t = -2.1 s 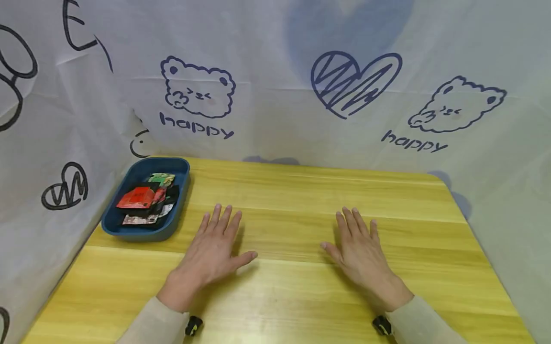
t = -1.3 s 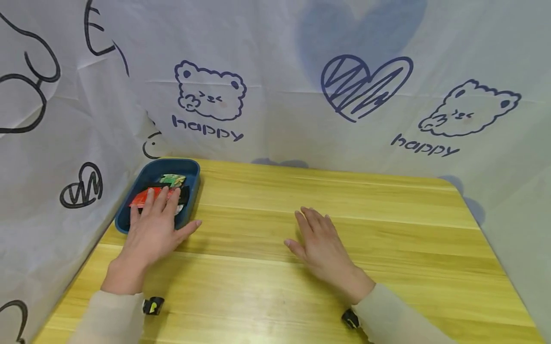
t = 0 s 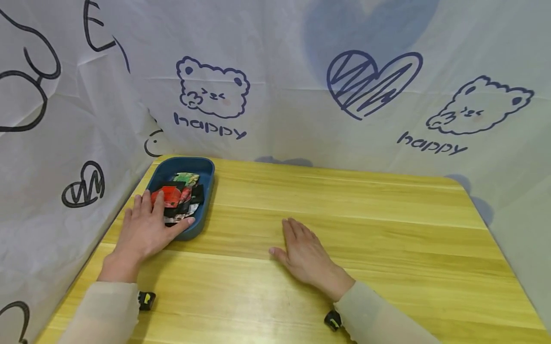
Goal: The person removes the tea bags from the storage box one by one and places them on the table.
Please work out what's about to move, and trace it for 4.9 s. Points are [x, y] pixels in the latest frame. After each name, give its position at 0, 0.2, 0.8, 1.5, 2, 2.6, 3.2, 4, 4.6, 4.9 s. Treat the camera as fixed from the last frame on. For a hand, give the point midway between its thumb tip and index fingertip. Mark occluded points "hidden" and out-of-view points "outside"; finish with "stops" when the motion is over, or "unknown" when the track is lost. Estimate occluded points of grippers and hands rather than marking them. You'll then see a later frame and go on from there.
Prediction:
blue plastic storage box: [178, 198] [186, 198] [234, 205] [275, 208] [277, 204] [278, 202] [279, 201] [280, 200] [281, 201] hidden
bright red and black tea bag: [170, 196] [170, 196] [170, 196] [170, 196] [170, 196] [170, 196] [170, 196] [264, 191] [269, 193] [275, 189]
left hand: [180, 203] [188, 204] [227, 212] [261, 223] [261, 214] unknown
right hand: [276, 231] [277, 230] [276, 228] [279, 228] [287, 221] unknown

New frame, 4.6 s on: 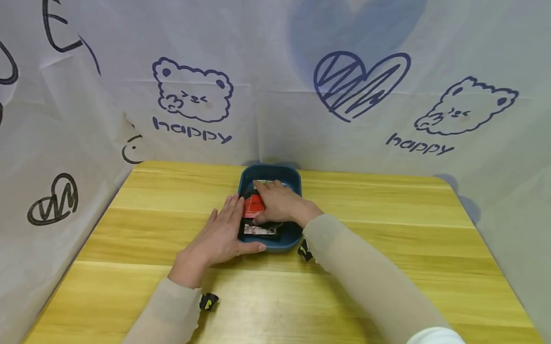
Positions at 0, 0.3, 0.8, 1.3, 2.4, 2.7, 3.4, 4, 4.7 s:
bright red and black tea bag: [255, 204] [260, 201] [306, 178] [323, 189] [320, 195] stops
right hand: [253, 198] [260, 194] [302, 177] [319, 186] [313, 190] [311, 190] [307, 178] [258, 201] [256, 207]

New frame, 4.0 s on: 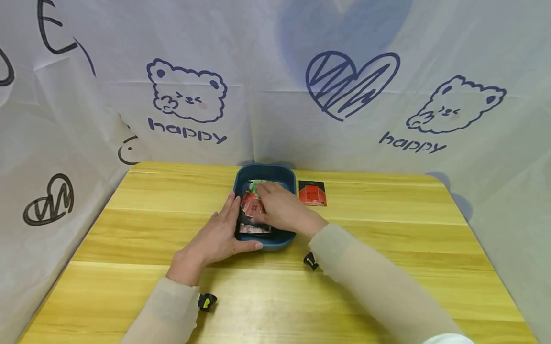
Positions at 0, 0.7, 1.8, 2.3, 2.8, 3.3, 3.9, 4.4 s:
dark red and black tea bag: [253, 208] [252, 207] [257, 202] [300, 177] [340, 186] [339, 192] stops
right hand: [253, 200] [251, 206] [259, 201] [298, 178] [336, 185] [337, 190] stops

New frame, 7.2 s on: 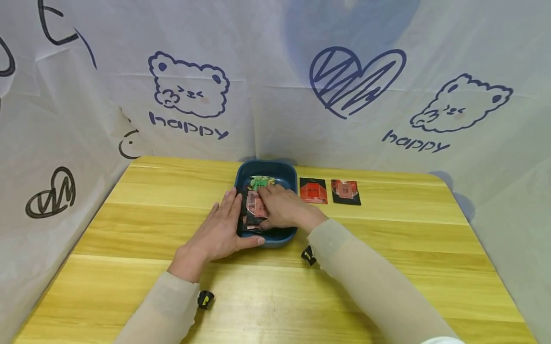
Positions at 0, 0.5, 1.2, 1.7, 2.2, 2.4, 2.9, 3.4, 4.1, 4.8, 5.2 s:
pink and black tea bag: [257, 206] [266, 199] [312, 186] [361, 184] [374, 191] [374, 191] [370, 193] [370, 193] [369, 193] [374, 194] [374, 194]
right hand: [257, 205] [264, 197] [310, 185] [355, 183] [369, 189] [369, 189] [367, 191] [366, 192] [364, 191] [292, 180] [257, 199]

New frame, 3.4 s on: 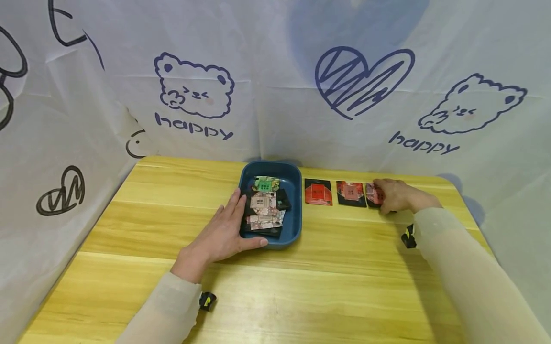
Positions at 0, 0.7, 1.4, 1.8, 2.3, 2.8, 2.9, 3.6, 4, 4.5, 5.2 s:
beige and black tea bag: [263, 202] [263, 202] [263, 202] [263, 202] [260, 206] [261, 207] [261, 206] [261, 213] [261, 209] [259, 210] [257, 212]
right hand: [372, 193] [370, 193] [296, 181] [261, 199] [255, 219] [263, 204] [264, 204] [262, 207] [264, 199] [264, 211] [261, 211]

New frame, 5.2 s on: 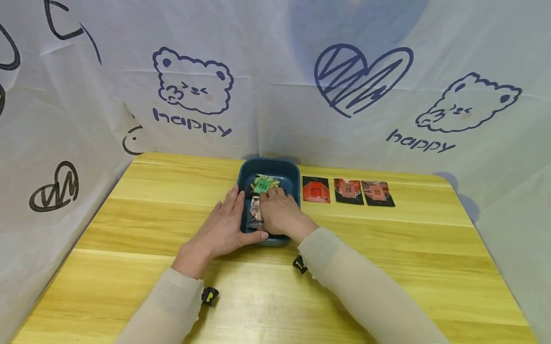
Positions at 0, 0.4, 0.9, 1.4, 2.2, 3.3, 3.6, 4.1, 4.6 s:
beige and black tea bag: [256, 209] [258, 206] [269, 199] [301, 197] [377, 204] [404, 199] stops
right hand: [259, 208] [259, 207] [267, 201] [296, 197] [368, 203] [399, 198] [398, 199] [398, 207] [395, 195]

